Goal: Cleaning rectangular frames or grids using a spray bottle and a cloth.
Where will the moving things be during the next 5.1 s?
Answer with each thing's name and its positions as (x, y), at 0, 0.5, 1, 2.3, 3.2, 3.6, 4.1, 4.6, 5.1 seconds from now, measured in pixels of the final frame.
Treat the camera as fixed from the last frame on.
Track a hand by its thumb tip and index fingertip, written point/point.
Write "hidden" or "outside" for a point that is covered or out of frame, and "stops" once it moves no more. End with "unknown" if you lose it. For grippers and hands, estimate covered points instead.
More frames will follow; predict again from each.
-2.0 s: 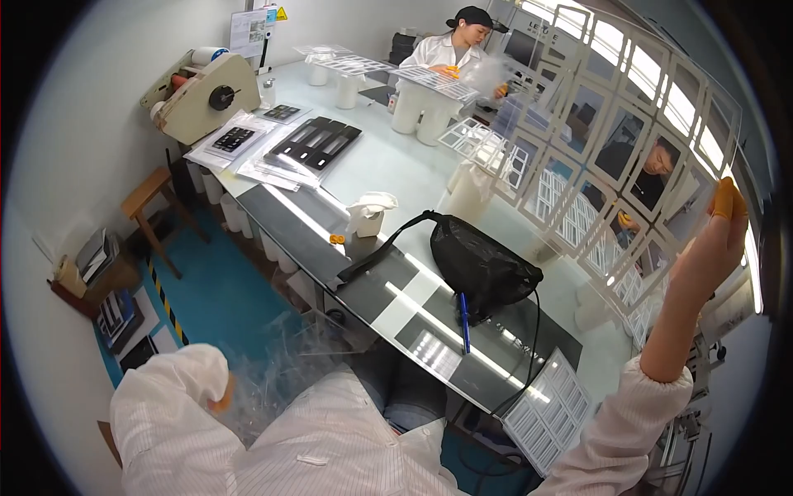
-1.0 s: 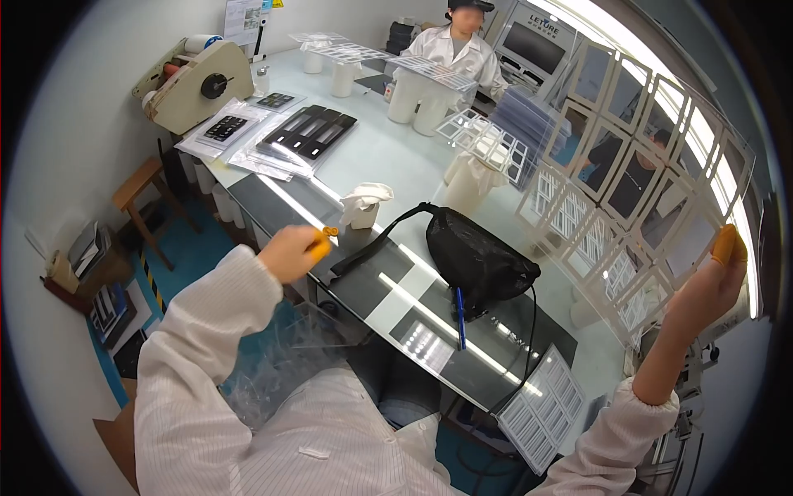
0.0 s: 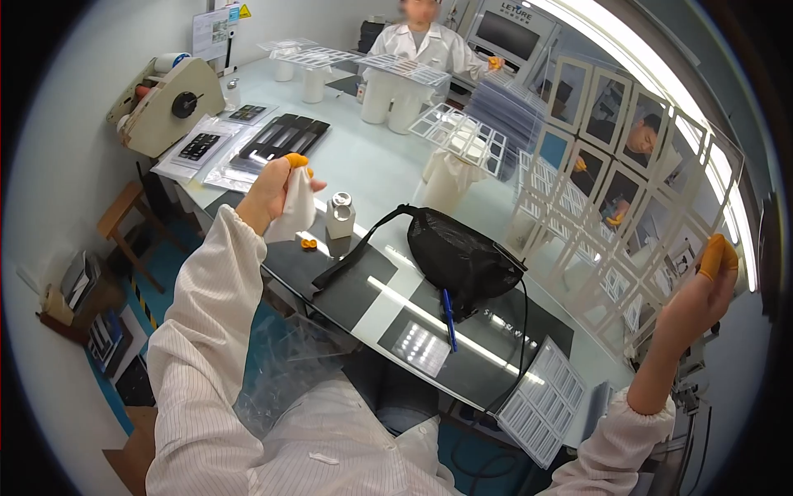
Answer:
clear panel with white rectangular frames: (626, 192) (645, 175) (676, 156) (695, 149) (689, 148) (691, 145) (687, 137) (681, 146) (696, 153)
white wiping cloth: (295, 205) (352, 206) hidden (679, 409) (679, 398) (684, 408) (686, 392) (662, 387) (676, 395)
left hand: (304, 160)/(310, 164) (330, 211)/(340, 204) (346, 206)/(359, 194) (610, 383)/(611, 360) (615, 379)/(628, 340) (606, 377)/(625, 311) (599, 386)/(628, 345) (629, 382)/(640, 358) (596, 368)/(610, 349)
right hand: (714, 250)/(715, 235) (741, 237)/(743, 211) unknown

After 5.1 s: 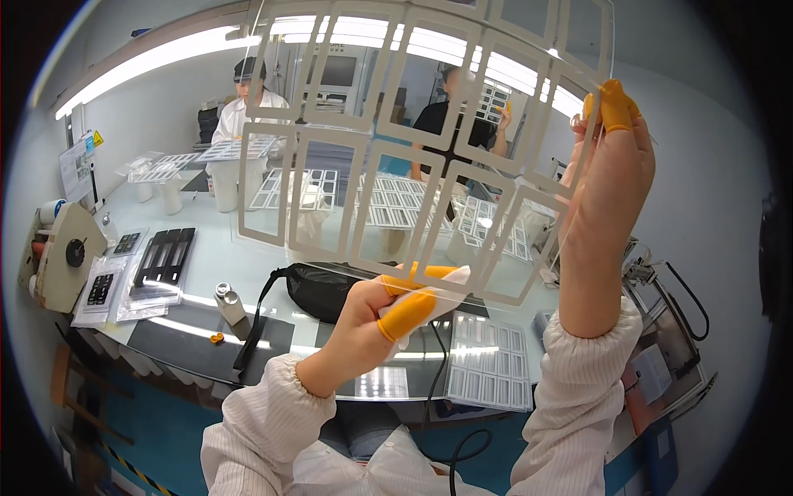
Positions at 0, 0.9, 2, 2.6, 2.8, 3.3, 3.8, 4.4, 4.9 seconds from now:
clear panel with white rectangular frames: (428, 109) (398, 126) (383, 135) (384, 137) (395, 137) (418, 137) (415, 138) (409, 142) (416, 135)
white wiping cloth: (440, 294) (428, 336) (468, 274) (478, 282) (463, 325) (466, 296) (479, 291) (456, 246) (442, 324)
left hand: (421, 312)/(435, 293) (398, 330)/(420, 309) (435, 279)/(464, 245) (439, 302)/(464, 267) (434, 342)/(453, 307) (436, 359)/(454, 326) (458, 333)/(456, 317) (431, 292)/(453, 254) (434, 353)/(431, 340)
right hand: (601, 116)/(596, 92) (578, 125)/(570, 100) (562, 135)/(558, 104) (566, 127)/(562, 108) (572, 127)/(567, 109) (588, 136)/(586, 113) stops

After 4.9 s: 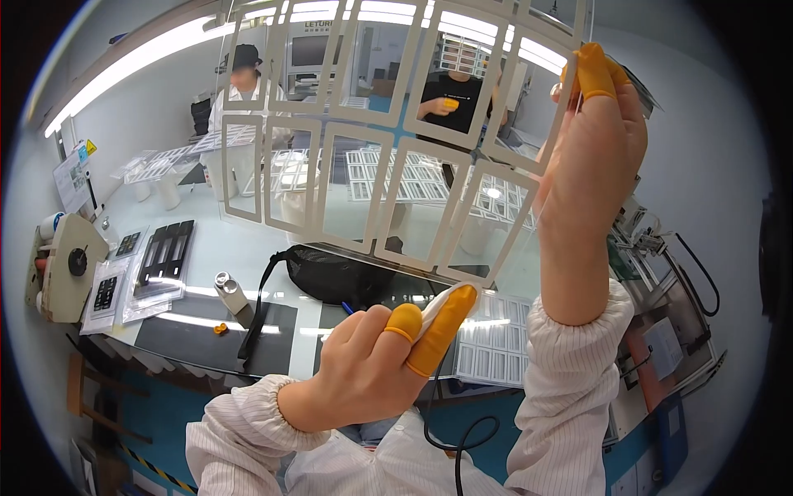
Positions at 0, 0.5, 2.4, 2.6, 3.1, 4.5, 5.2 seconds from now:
clear panel with white rectangular frames: (394, 97) (426, 116) (467, 117) (477, 105) (497, 106) (492, 117) (494, 116)
white wiping cloth: (436, 306) (457, 345) (412, 314) (363, 308) (317, 297) (369, 300) (355, 304)
left hand: (430, 338)/(423, 325) (421, 366)/(433, 346) (397, 341)/(391, 313) (381, 330)/(370, 293) (314, 284)/(333, 262) (353, 300)/(379, 260) (375, 316)/(379, 290)
right hand: (591, 84)/(589, 66) (599, 91)/(590, 70) (632, 91)/(618, 95) (642, 99)/(628, 106) (648, 115)/(632, 116) (638, 120)/(626, 118) (645, 120)/(630, 121)

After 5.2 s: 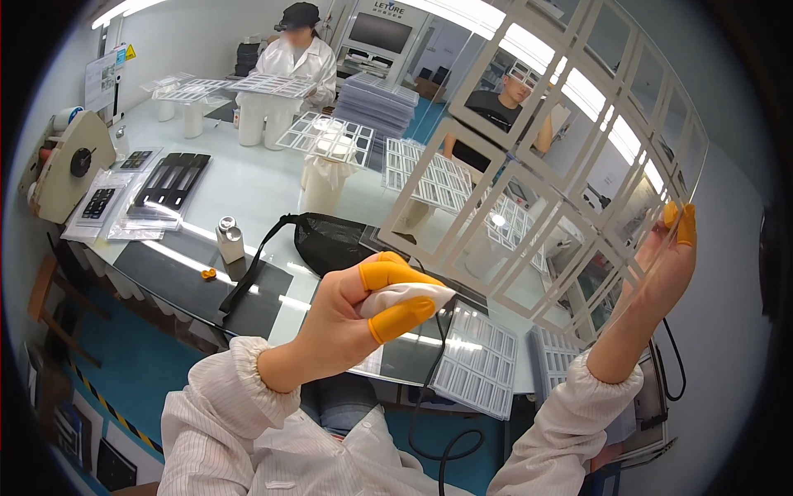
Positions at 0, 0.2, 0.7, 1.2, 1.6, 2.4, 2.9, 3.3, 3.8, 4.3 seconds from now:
clear panel with white rectangular frames: (564, 161) (550, 181) (553, 186) (531, 230) (518, 256) (492, 273) (454, 290) (438, 303) (447, 297) (439, 300)
white wiping cloth: (403, 298) (369, 279) (360, 228) (352, 283) (346, 281) (366, 267) (468, 258) (454, 198) (436, 264) (432, 193)
left hand: (423, 316)/(429, 290) (372, 281)/(385, 262) (352, 230)/(363, 201) (378, 297)/(376, 280) (364, 287)/(365, 278) (364, 240)/(391, 234) (474, 235)/(488, 215) (441, 160)/(467, 144) (435, 221)/(447, 216) (400, 140)/(424, 129)
right hand: (688, 214)/(676, 210) (682, 227)/(671, 227) (674, 252)/(668, 241) (653, 293)/(651, 279) (639, 311)/(638, 295) (627, 310)/(627, 292) (605, 301)/(600, 280) (599, 304)/(595, 282) stops

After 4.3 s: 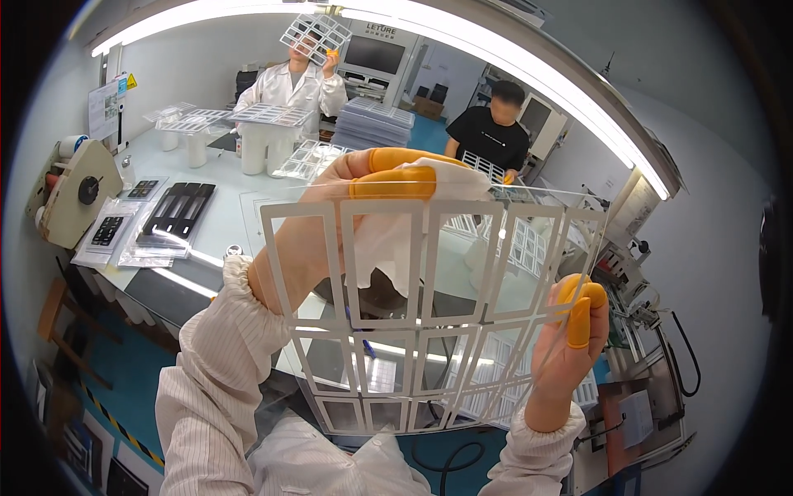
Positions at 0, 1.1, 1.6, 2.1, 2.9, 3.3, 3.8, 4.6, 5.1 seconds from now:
clear panel with white rectangular frames: (434, 316) (507, 226) (429, 177) (484, 204) (520, 241) (516, 240) (515, 238) (509, 238) (509, 238)
white wiping cloth: (415, 217) (438, 350) (410, 266) (466, 248) (506, 283) (503, 283) (503, 283) (448, 342) (249, 227)
left hand: (381, 171)/(404, 157) (444, 357)/(428, 350) (410, 254)/(412, 257) (470, 228)/(474, 233) (504, 269)/(516, 274) (505, 268)/(515, 276) (507, 266)/(515, 278) (460, 329)/(459, 338) (251, 231)/(247, 228)
right hand: (585, 312)/(581, 290) (596, 231)/(595, 225) (513, 253)/(508, 247) (500, 380)/(499, 377) (489, 393)/(485, 390) (484, 395)/(481, 393) (479, 399)/(481, 394) (447, 413)/(464, 383) (453, 414)/(463, 397)

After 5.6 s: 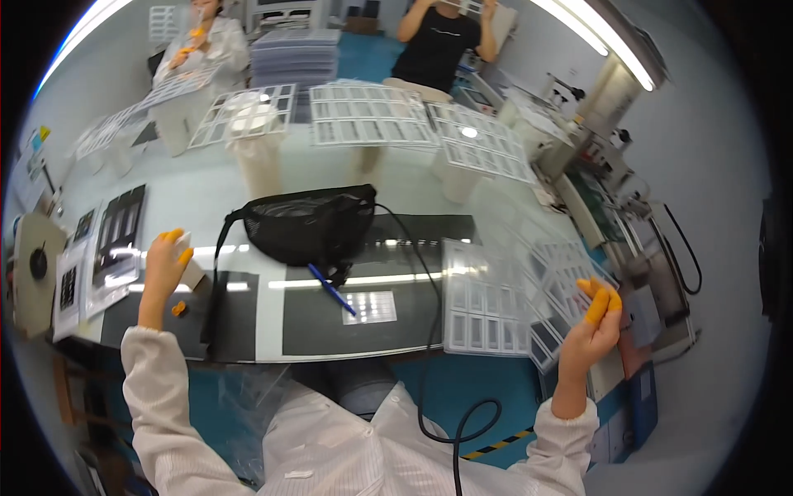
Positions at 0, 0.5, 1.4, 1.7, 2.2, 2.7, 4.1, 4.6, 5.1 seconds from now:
clear panel with white rectangular frames: (539, 273) (333, 299) (299, 340) (299, 359) (306, 378) (310, 377) (343, 223) (366, 236) (324, 232)
clear protective film: hidden hidden hidden hidden hidden (306, 333) (246, 423) hidden hidden
left hand: (188, 248)/(182, 231) (234, 274)/(273, 265) (210, 330)/(210, 308) (239, 300)/(220, 270) (291, 303)/(277, 289) (299, 325)/(291, 309) (272, 459)/(267, 456) (210, 339)/(230, 342) (258, 349)/(244, 328)
right hand: (599, 297)/(596, 283) (386, 393)/(373, 385) (363, 296)/(344, 284) (335, 334)/(319, 318) (341, 352)/(324, 332) (348, 354)/(335, 334) (444, 151)/(426, 155) (454, 169)/(435, 174) (317, 219)/(332, 183)

